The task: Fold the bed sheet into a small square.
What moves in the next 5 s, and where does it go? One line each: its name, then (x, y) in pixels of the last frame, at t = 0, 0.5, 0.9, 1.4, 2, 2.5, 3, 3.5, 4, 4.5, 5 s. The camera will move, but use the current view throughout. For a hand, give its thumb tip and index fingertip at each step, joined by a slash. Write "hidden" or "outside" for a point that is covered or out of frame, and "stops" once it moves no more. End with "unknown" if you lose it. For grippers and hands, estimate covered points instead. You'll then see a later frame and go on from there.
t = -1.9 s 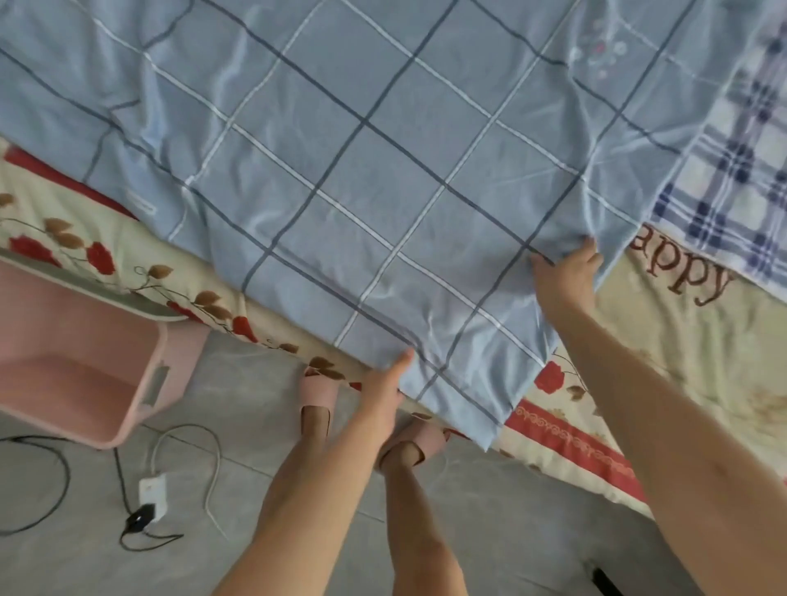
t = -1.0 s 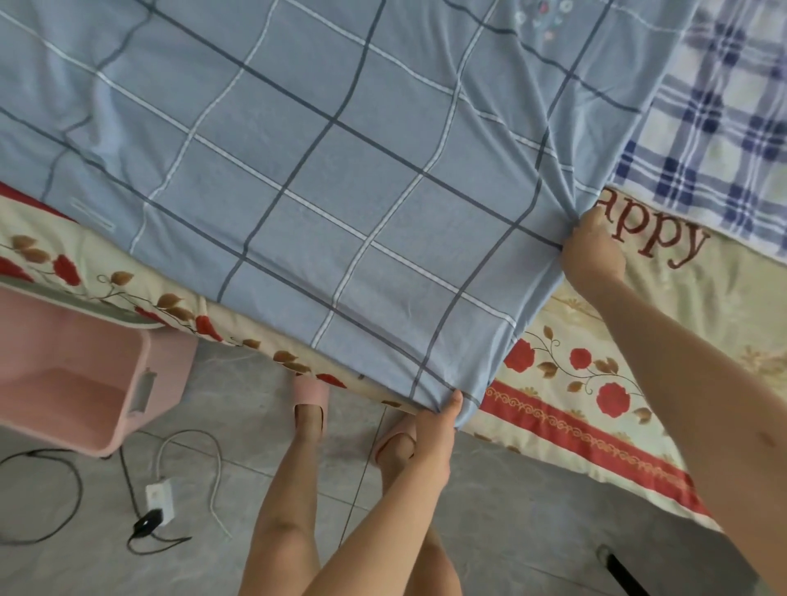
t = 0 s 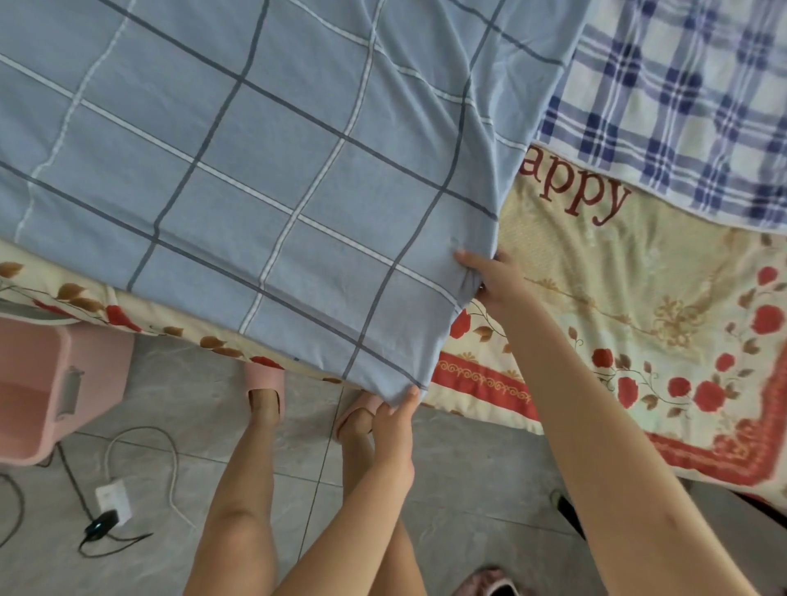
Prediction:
light blue grid-patterned bed sheet: (283, 154) (284, 144) (268, 131) (271, 122) (290, 131) (295, 135) (310, 142) (309, 147) (291, 160) (293, 189) (283, 189)
left hand: (415, 383)/(410, 386) (439, 398)/(429, 379) (403, 281)/(326, 200) (398, 299)/(325, 197) (402, 296)/(324, 197) (401, 291)/(318, 196) (404, 287)/(319, 193) (405, 288)/(321, 193) (407, 257)/(356, 195) (463, 435)/(480, 421) (391, 422)/(393, 368)
right hand: (456, 258)/(469, 256) (517, 176)/(523, 161) (510, 152)/(514, 158) (549, 138)/(549, 141) (544, 78)/(555, 78) (555, 72)/(555, 76) (596, 47)/(604, 33) (495, 151)/(507, 152) (459, 225)/(460, 178) (385, 279)/(367, 238) (468, 311)/(477, 267)

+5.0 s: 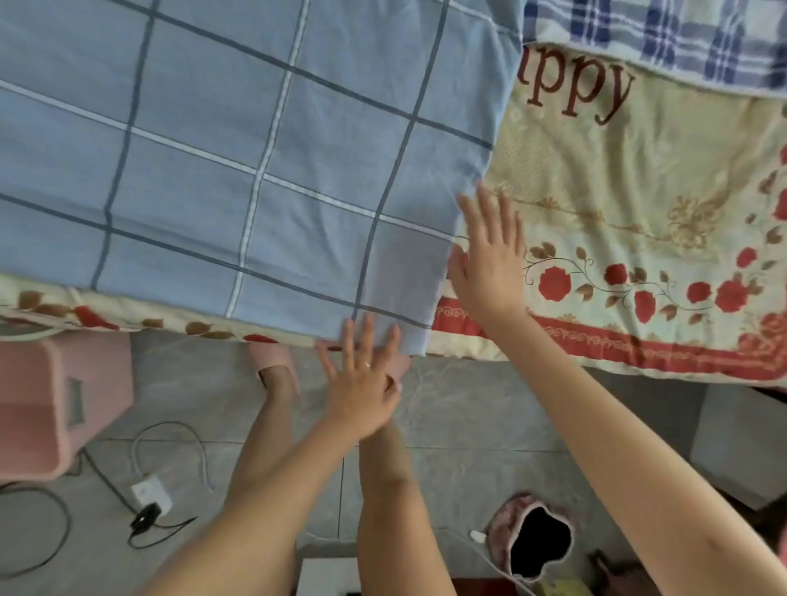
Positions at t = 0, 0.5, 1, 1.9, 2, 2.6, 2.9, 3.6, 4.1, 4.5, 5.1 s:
light blue grid-patterned bed sheet: (246, 154) (246, 154) (246, 154) outside outside outside outside outside outside outside outside
left hand: (399, 378)/(391, 323) (290, 352)/(278, 296) (81, 226)/(57, 174) outside outside outside outside outside outside outside outside
right hand: (462, 247)/(464, 195) (411, 254)/(444, 214) (145, 200)/(133, 146) outside outside outside outside outside outside outside outside

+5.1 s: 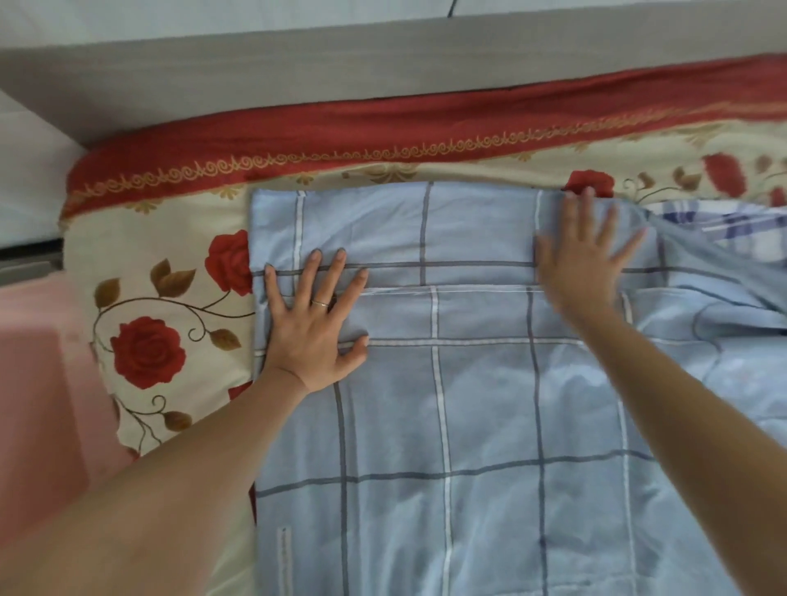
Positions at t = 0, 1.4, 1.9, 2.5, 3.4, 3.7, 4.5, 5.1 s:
light blue grid-patterned bed sheet: (504, 399) (592, 404) (616, 427) (616, 427) (616, 421) (645, 466) (636, 499) (619, 500)
left hand: (363, 331)/(358, 266) (731, 334)/(659, 231) (743, 337)/(650, 224) (728, 330)/(649, 224) (713, 331)/(669, 208) (722, 329)/(676, 211) (752, 396)/(775, 374) (683, 458)/(725, 455)
right hand: (541, 231)/(571, 193) (769, 399)/outside (766, 399)/outside (764, 399)/outside outside outside outside/(780, 459) outside

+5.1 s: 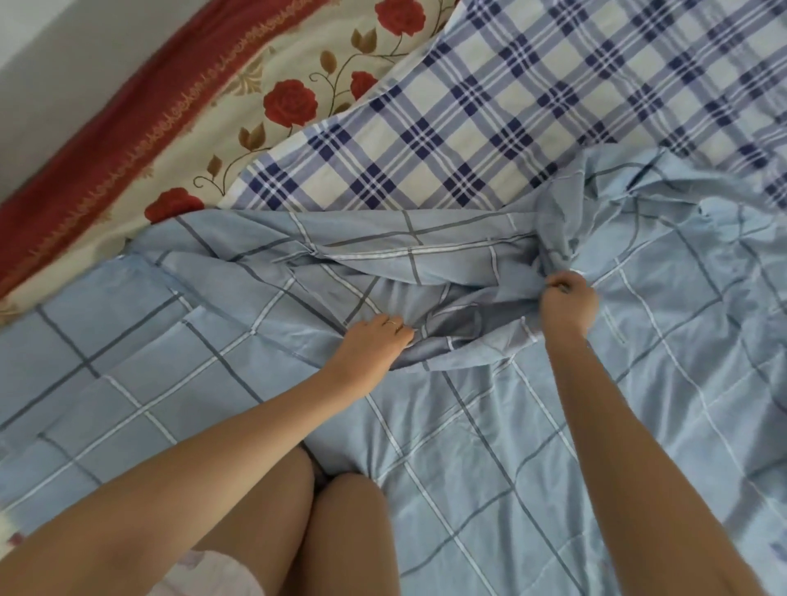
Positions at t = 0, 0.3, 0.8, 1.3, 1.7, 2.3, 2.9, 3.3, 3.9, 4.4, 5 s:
light blue grid-patterned bed sheet: (437, 387) (457, 388) (462, 391) (443, 391) (453, 403) (459, 408) (456, 405) (468, 434) (434, 314) (420, 265) (425, 258)
left hand: (363, 371)/(390, 350) (389, 382)/(405, 362) (418, 252)/(399, 209) (396, 307)/(415, 294) (419, 293)/(421, 252) (419, 305)/(461, 292) (384, 325)/(422, 298) (355, 358)/(364, 325) (306, 157)/(297, 164) (298, 132)/(292, 136) (300, 149)/(292, 141)
right hand: (558, 299)/(544, 281) (539, 412)/(530, 401) (575, 248)/(612, 228) (562, 268)/(548, 257) (525, 339)/(526, 324) (562, 241)/(547, 193) (584, 278)/(571, 273) (596, 323)/(592, 326) (528, 78)/(574, 39) (548, 33)/outside (509, 46)/(513, 46)

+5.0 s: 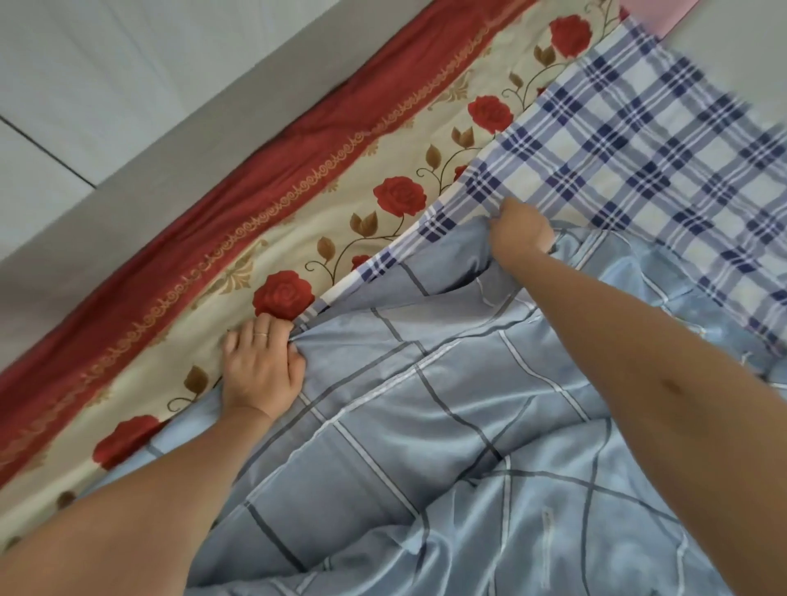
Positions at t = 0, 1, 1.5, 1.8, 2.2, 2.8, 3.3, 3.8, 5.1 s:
light blue grid-patterned bed sheet: (443, 449) (448, 453) (456, 441) (457, 424) (448, 425) (434, 420) (417, 472) (405, 559) (480, 551)
left hand: (287, 346)/(278, 333) (284, 341)/(274, 331) (281, 339)/(274, 326) (283, 336)/(276, 325) (283, 340)/(276, 329) (283, 337)/(277, 327) (287, 325)/(286, 320) (281, 408)/(236, 351) (299, 341)/(288, 321)
right hand: (509, 217)/(511, 215) (548, 239)/(552, 228) (544, 207)/(539, 201) (537, 152)/(548, 114) (438, 316)/(409, 279) (418, 223)/(461, 201) (386, 401)/(368, 352) (382, 557)/(362, 494) (548, 284)/(560, 252)

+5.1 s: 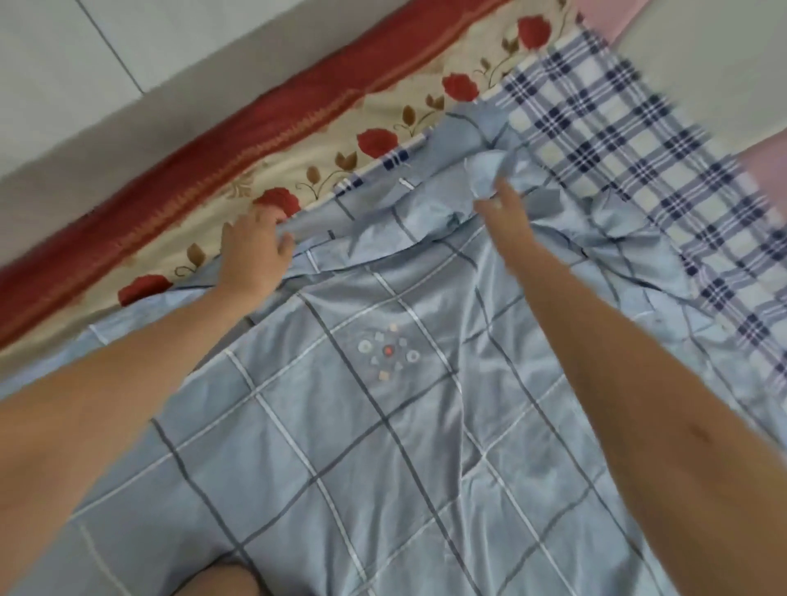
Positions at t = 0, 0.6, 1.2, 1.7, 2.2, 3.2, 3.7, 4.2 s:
light blue grid-patterned bed sheet: (406, 399) (371, 389) (366, 384) (358, 383) (387, 364) (403, 339) (401, 338) (403, 344)
left hand: (284, 228)/(277, 216) (231, 226)/(229, 240) (291, 329)/(211, 316) (267, 300)/(166, 300) (334, 284)/(213, 301) unknown
right hand: (468, 198)/(484, 183) (388, 338)/(387, 270) (397, 318)/(385, 270) (389, 327)/(379, 278) (454, 191)/(423, 152) (498, 111)/(488, 79) (462, 146)/(486, 130) (484, 157)/(497, 162)

